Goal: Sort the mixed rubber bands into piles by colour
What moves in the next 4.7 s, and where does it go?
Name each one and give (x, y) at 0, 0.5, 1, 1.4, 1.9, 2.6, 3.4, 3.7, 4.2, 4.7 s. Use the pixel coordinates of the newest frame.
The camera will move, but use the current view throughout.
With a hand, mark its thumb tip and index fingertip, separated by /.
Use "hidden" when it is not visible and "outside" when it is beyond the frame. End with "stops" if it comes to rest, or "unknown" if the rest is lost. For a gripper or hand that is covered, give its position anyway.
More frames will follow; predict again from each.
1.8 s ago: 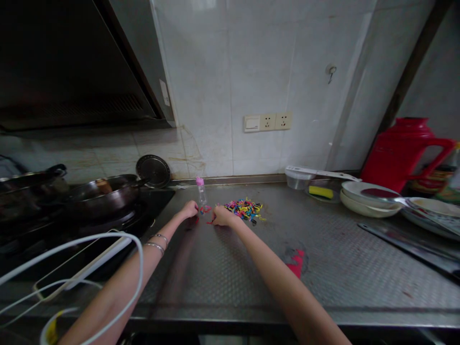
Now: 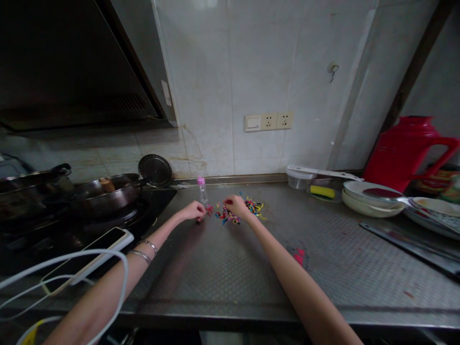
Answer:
left hand: (204, 216)/(206, 217) (193, 205)/(194, 204) (189, 212)/(193, 210) (201, 207)/(199, 205) (204, 206)/(203, 210) (215, 205)/(216, 205) (211, 204)/(212, 205) (220, 208)/(223, 205) (234, 210)/(236, 208) (237, 204)/(236, 207)
right hand: (228, 206)/(223, 205) (244, 201)/(239, 199) (243, 203)/(238, 202) (244, 204)/(239, 203) (242, 207)/(236, 206) (243, 207)/(236, 207) (246, 204)/(240, 204) (245, 206)/(245, 203) (251, 203)/(248, 201) (263, 199)/(263, 195)

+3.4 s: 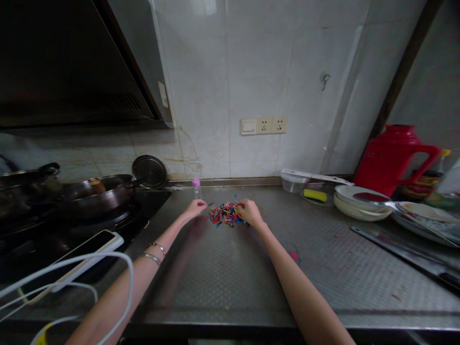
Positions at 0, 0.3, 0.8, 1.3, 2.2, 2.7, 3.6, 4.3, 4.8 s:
pile of mixed-colour rubber bands: (227, 215) (231, 214) (237, 213) (241, 215) (241, 215) (238, 215) (242, 215) (239, 215) (237, 215)
left hand: (207, 207)/(208, 207) (216, 210)/(218, 208) (230, 213)/(232, 211) (232, 207)/(232, 210) (232, 202)/(235, 201) (226, 199)/(230, 196) (238, 216)/(237, 207) (226, 207)/(226, 206) (221, 206)/(222, 204)
right hand: (241, 207)/(236, 206) (240, 209)/(241, 206) (246, 206)/(243, 204) (258, 202)/(258, 198) (261, 201)/(260, 198) (245, 204)/(242, 202) (246, 198)/(241, 196) (235, 200)/(235, 202) (234, 200)/(234, 202)

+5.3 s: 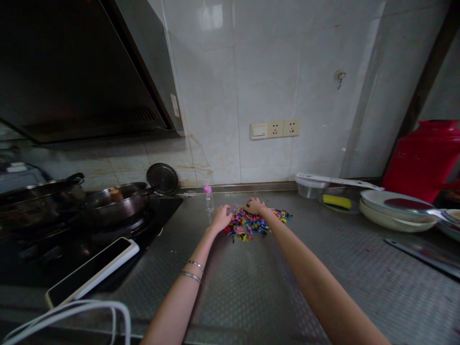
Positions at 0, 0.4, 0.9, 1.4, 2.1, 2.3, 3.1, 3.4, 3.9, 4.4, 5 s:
small clear bottle with pink cap: (209, 197) (209, 197) (208, 196) (209, 197) (233, 188) (254, 191) (266, 189) stops
left hand: (230, 214)/(231, 209) (226, 210)/(229, 207) (210, 200)/(202, 193) (216, 208)/(205, 200) (239, 198)/(233, 193) (256, 202)/(252, 195) (270, 202)/(265, 198) (271, 203)/(264, 197) unknown
right hand: (242, 208)/(246, 208) (251, 201)/(256, 207) (270, 205)/(273, 215) (288, 201)/(287, 211) (293, 206)/(293, 215) (293, 206)/(293, 214) (291, 205)/(291, 212) (290, 205)/(291, 213) (291, 206)/(292, 213) (288, 206)/(290, 214) (278, 216)/(282, 222)

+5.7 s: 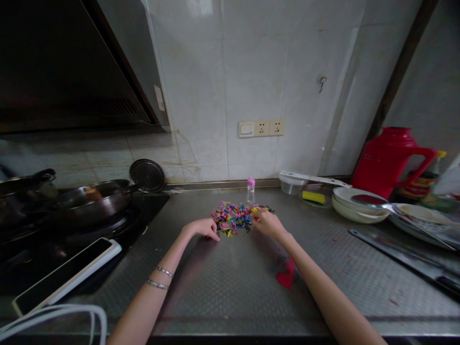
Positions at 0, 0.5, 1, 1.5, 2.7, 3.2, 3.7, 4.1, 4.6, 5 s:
black rubber band: hidden (219, 233) (217, 232) (222, 246) stops
black rubber band: hidden hidden hidden hidden hidden hidden hidden (224, 242) (228, 254) (228, 254)
yellow rubber band: hidden hidden hidden hidden hidden hidden hidden hidden (230, 232) (243, 232)
left hand: (218, 240)/(212, 239) (219, 235)/(218, 236) (216, 234)/(216, 234) (219, 228)/(219, 230) (219, 228)/(220, 229) (219, 237)/(221, 235) (215, 231)/(217, 234) (221, 242)/(222, 242) stops
right hand: (255, 219)/(254, 222) (256, 218)/(255, 220) (255, 219)/(255, 222) (251, 231)/(248, 227) (244, 227)/(237, 226) (227, 238)/(219, 240) (239, 227)/(234, 228) (235, 235)/(231, 234) (238, 231)/(230, 231) (250, 230)/(243, 230)

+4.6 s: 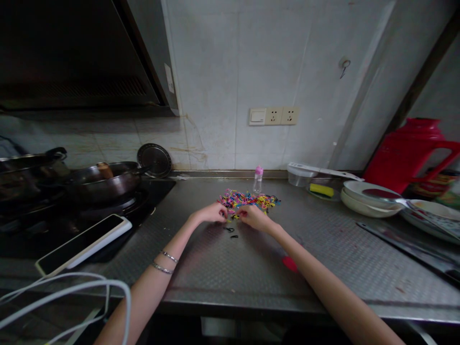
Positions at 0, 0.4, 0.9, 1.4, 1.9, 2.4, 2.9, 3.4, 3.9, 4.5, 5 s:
yellow rubber band: (236, 217) (249, 217) (253, 227) stops
left hand: (225, 222)/(227, 221) (225, 222)/(228, 223) (226, 219)/(227, 220) (252, 220)/(248, 217) (238, 204)/(237, 207) (229, 211)/(228, 214) (231, 217)/(232, 215) (234, 214)/(233, 217) (230, 211)/(229, 213) (229, 216)/(228, 218) (235, 207)/(235, 209)
right hand: (244, 216)/(236, 216) (257, 216)/(250, 215) (262, 217)/(255, 215) (267, 212)/(261, 209) (268, 215)/(266, 210) (267, 214)/(260, 210) (266, 216)/(258, 210) (274, 219)/(266, 214) (280, 222)/(271, 218) (279, 224)/(271, 222) (254, 212)/(247, 204)

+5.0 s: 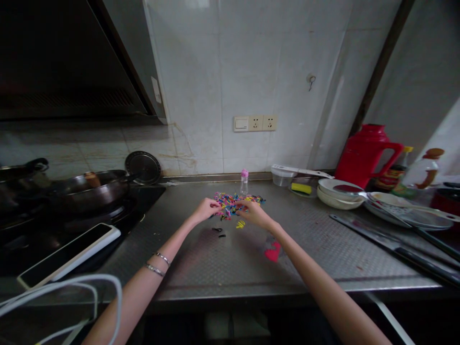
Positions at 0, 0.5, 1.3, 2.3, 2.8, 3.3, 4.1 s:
pink rubber band: hidden (225, 206) (226, 209) (222, 208) (207, 224) (204, 229) (203, 230)
left hand: (223, 209)/(223, 211) (227, 209)/(228, 210) (230, 211)/(228, 212) (225, 209)/(225, 211) (204, 224)/(203, 226) (201, 220)/(202, 220) (206, 232)/(203, 230)
right hand: (239, 212)/(234, 205) (228, 211)/(225, 209) (229, 211)/(226, 208) (233, 208)/(231, 207) (240, 207)/(236, 204) (238, 207)/(236, 206) (240, 210)/(236, 205)

